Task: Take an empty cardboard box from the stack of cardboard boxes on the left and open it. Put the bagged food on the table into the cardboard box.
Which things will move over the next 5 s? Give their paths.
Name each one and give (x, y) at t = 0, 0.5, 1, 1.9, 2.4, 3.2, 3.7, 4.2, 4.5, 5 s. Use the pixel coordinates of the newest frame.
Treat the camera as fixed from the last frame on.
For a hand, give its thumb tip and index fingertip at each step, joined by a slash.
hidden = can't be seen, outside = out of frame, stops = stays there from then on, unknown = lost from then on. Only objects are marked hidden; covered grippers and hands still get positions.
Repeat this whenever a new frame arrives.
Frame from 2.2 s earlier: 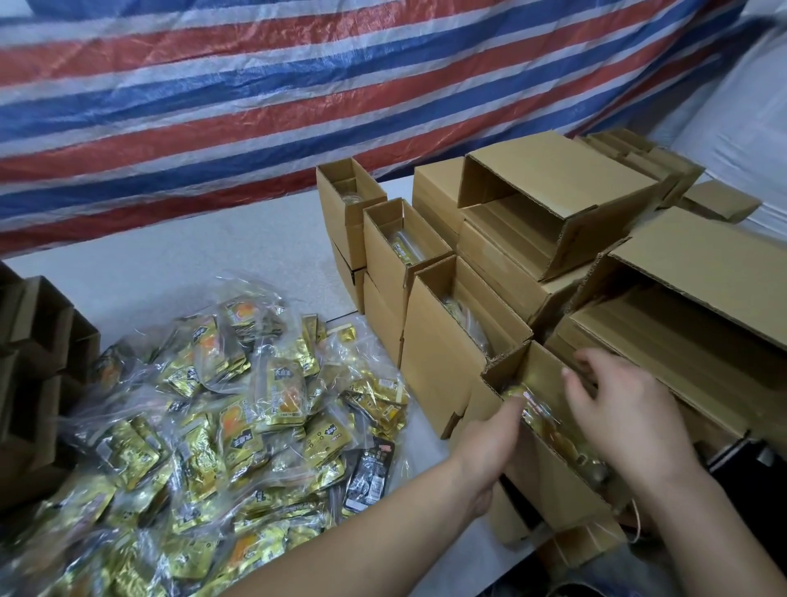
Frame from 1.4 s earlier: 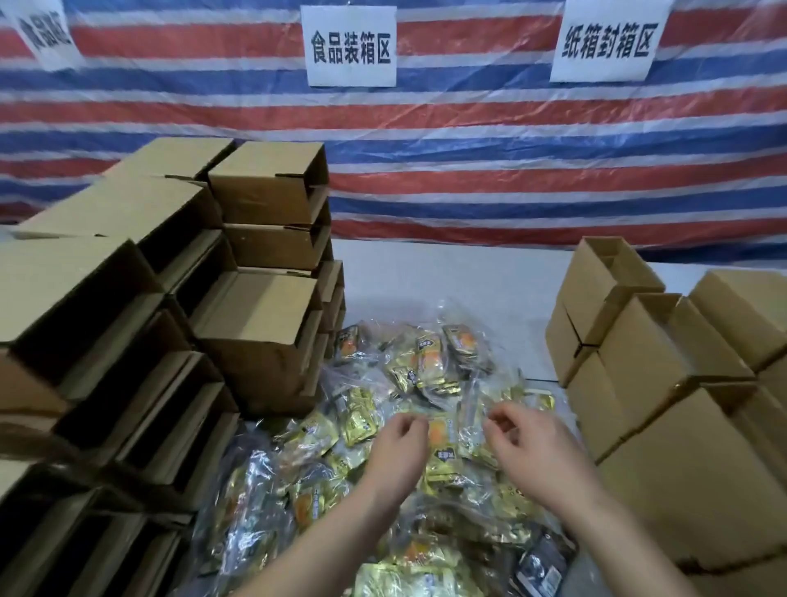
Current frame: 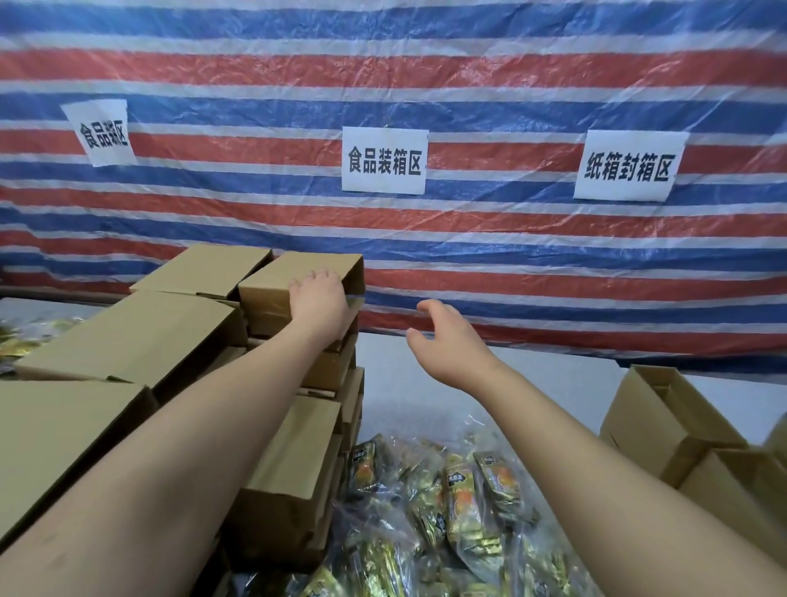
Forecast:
small open cardboard box: (298, 291) (448, 289) outside outside outside outside stops
clear bag of gold food packets: (379, 566) (379, 566) (379, 566) (379, 566) (379, 566) (378, 555) (423, 530) outside outside outside
left hand: (338, 299)/(328, 275) (403, 227)/(423, 226) (433, 560)/(459, 571) outside outside (399, 567)/(349, 530) (453, 549)/(407, 473) (486, 546)/(449, 480) (491, 517)/(491, 513) (475, 565)/(489, 555)
right hand: (408, 324)/(417, 298) (498, 244)/(503, 185) (529, 579)/(536, 588) outside outside outside (454, 544)/(459, 524) (508, 554)/(455, 559) outside outside/(492, 584)

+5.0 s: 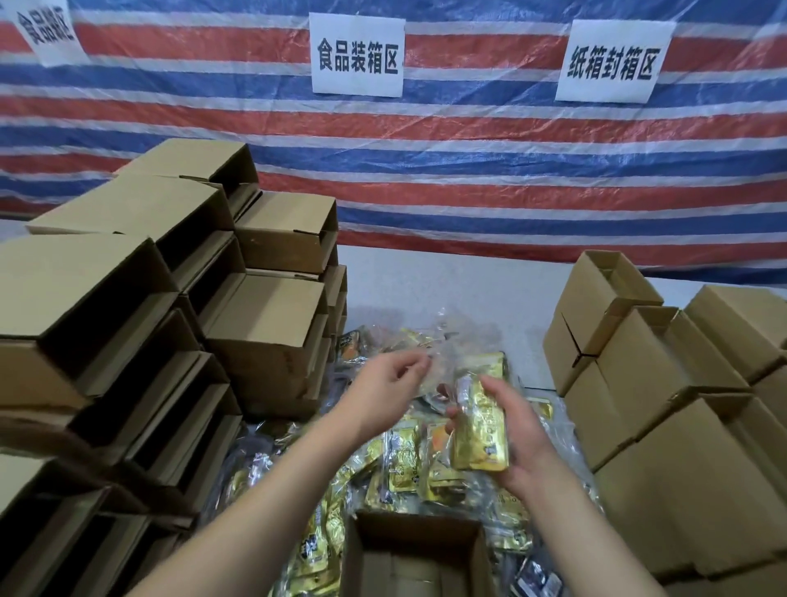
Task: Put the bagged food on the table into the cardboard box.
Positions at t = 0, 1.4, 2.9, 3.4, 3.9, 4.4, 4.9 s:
small open cardboard box: (416, 558) (422, 572) (432, 564) (426, 529) stops
clear bag of gold food packets: (477, 416) (401, 571) (424, 564) stops
clear bag of gold food packets: (403, 458) (403, 458) (403, 458) (402, 455) (410, 451) (381, 394) (427, 373)
left hand: (427, 358)/(439, 357) (386, 491)/(385, 525) (386, 480)/(387, 515) (412, 437)/(390, 440) (422, 428)/(400, 425) (400, 356)/(397, 360) (393, 309)/(408, 322)
right hand: (469, 374)/(442, 378) (423, 580)/(413, 564) (438, 487)/(447, 517) (469, 451)/(465, 470) (471, 445)/(480, 478) (427, 368)/(421, 375) (459, 331)/(402, 348)

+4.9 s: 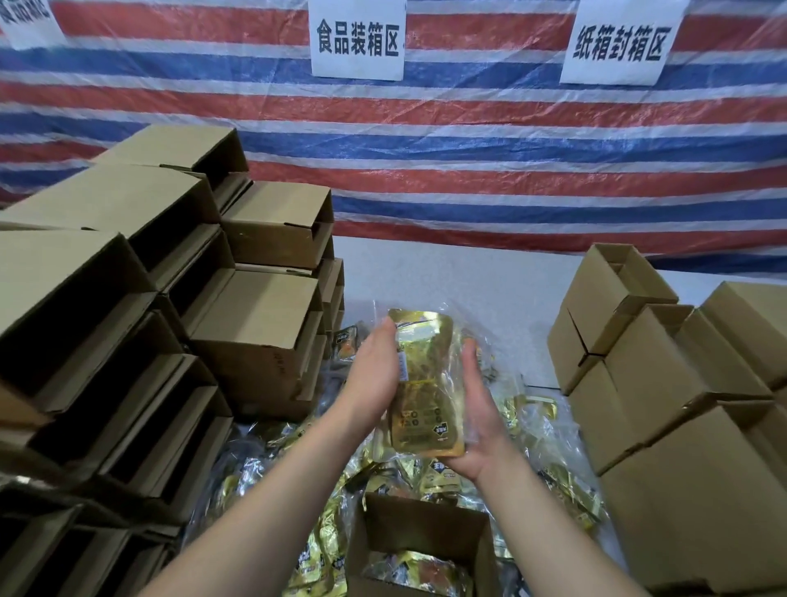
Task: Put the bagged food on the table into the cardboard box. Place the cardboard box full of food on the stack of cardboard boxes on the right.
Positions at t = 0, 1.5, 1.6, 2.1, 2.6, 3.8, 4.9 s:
small open cardboard box: (421, 550) (423, 588) (420, 586) (422, 588) (425, 587) (452, 532) (709, 201)
clear bag of gold food packets: (424, 382) (400, 551) (393, 556) (393, 567) (397, 574) (443, 523) (704, 183)
left hand: (387, 313)/(404, 324) (381, 492)/(393, 511) (382, 490)/(392, 513) (382, 496)/(391, 521) (382, 500)/(389, 524) (398, 430)/(415, 448) (692, 162)/(704, 187)
right hand: (459, 337)/(397, 353) (410, 575)/(413, 556) (402, 583)/(405, 565) (386, 559)/(402, 594) (397, 547)/(421, 585) (474, 496)/(466, 487) (739, 182)/(723, 183)

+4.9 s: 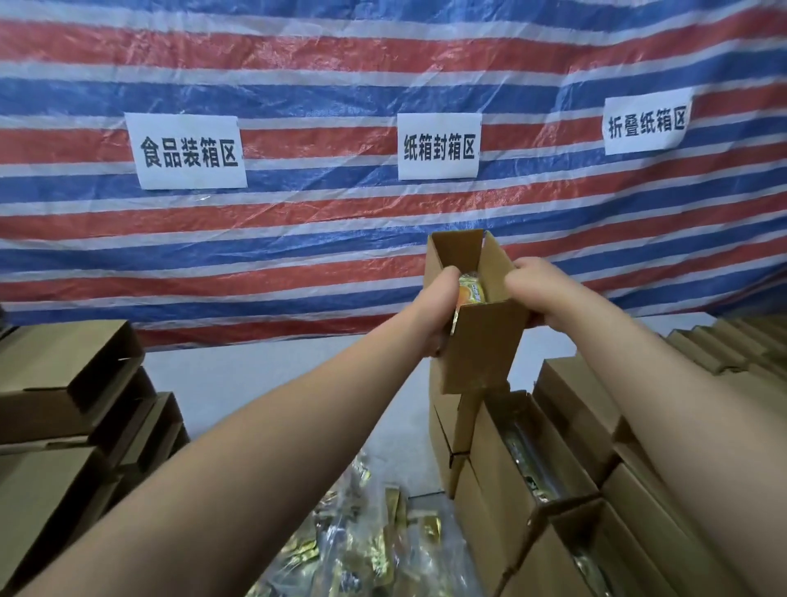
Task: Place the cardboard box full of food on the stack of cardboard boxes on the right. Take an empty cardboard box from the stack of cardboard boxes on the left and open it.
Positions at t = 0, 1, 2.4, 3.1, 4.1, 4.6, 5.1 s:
small open cardboard box: (475, 310) (487, 323) (473, 325) stops
clear bag of gold food packets: (469, 292) (480, 304) (469, 302) hidden hidden hidden hidden
left hand: (456, 271)/(469, 295) (472, 282)/(478, 309) (410, 252)/(396, 280) (220, 315)/(229, 339) outside outside outside
right hand: (503, 284)/(495, 284) (512, 290)/(505, 298) (483, 252)/(496, 251) (307, 316)/(326, 326) outside outside outside

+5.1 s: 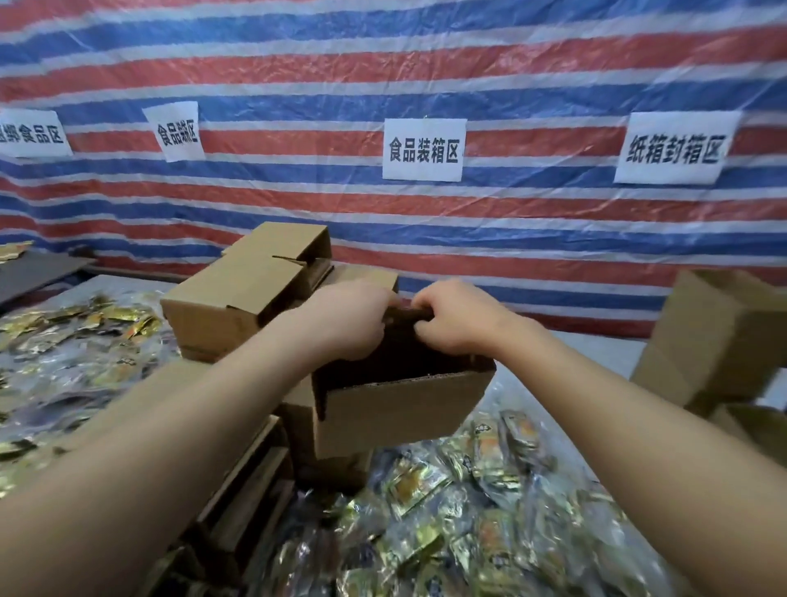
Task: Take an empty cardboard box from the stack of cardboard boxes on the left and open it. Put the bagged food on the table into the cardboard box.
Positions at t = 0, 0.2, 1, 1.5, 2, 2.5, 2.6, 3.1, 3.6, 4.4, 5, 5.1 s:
small open cardboard box: (400, 388) (478, 452) outside outside outside outside outside outside outside outside outside outside
clear bag of gold and orange food packets: (496, 548) (496, 548) (496, 548) (496, 548) (504, 555) (501, 554) (498, 554) (469, 509) (506, 482) (500, 516) outside outside
left hand: (386, 313)/(394, 315) (464, 378)/(445, 382) outside (473, 545)/(467, 562) (532, 557)/(474, 515) (522, 544)/(476, 519) (514, 539)/(479, 518) (464, 480)/(461, 474) (493, 415)/(491, 435) (432, 573)/(425, 560) outside outside
right hand: (416, 324)/(416, 331) (497, 390)/(502, 397) outside outside (568, 580)/outside (562, 579)/outside (557, 569)/(550, 596) (482, 474)/(505, 480) (501, 446)/(483, 454) (487, 543)/(488, 470) outside outside

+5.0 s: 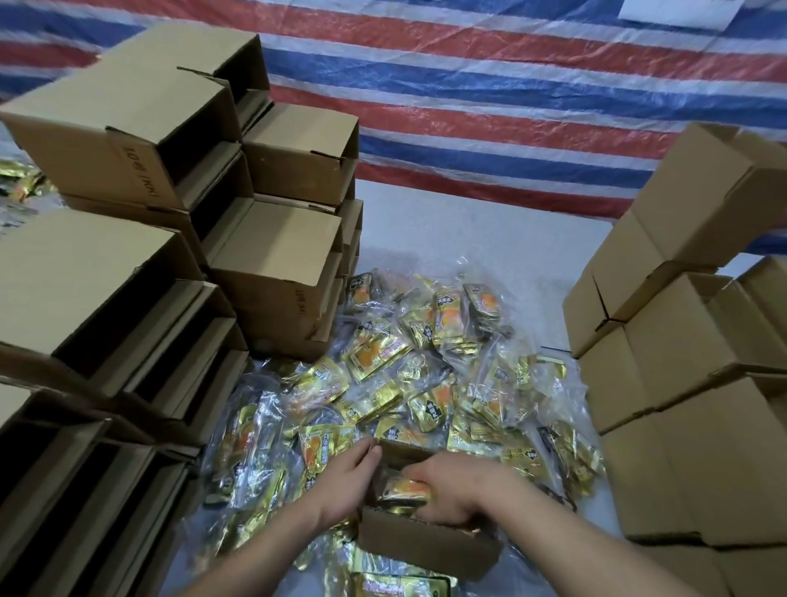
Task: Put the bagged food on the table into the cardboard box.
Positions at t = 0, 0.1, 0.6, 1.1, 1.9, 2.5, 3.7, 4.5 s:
small open cardboard box: (428, 519) (430, 520) (432, 522) (430, 521) (440, 516) (444, 515) (448, 442) (448, 442)
clear bag of gold and orange food packets: (406, 491) (402, 497) (400, 508) (395, 511) (415, 513) (425, 504) stops
clear bag of gold and orange food packets: (374, 351) (374, 351) (374, 351) (374, 351) (374, 351) (374, 351) (380, 342) (417, 292)
left hand: (379, 447)/(391, 455) (384, 446)/(395, 453) (388, 455)/(393, 446) (387, 459)/(395, 459) (387, 463)/(394, 466) (400, 451)/(400, 453) (398, 370)/(378, 331) (423, 312)/(390, 271)
right hand: (417, 511)/(403, 481) (421, 511)/(412, 490) (411, 522)/(420, 511) (423, 511)/(417, 510) (465, 516)/(470, 521) (430, 473)/(442, 487) (456, 363)/(463, 350) (454, 324)/(456, 326)

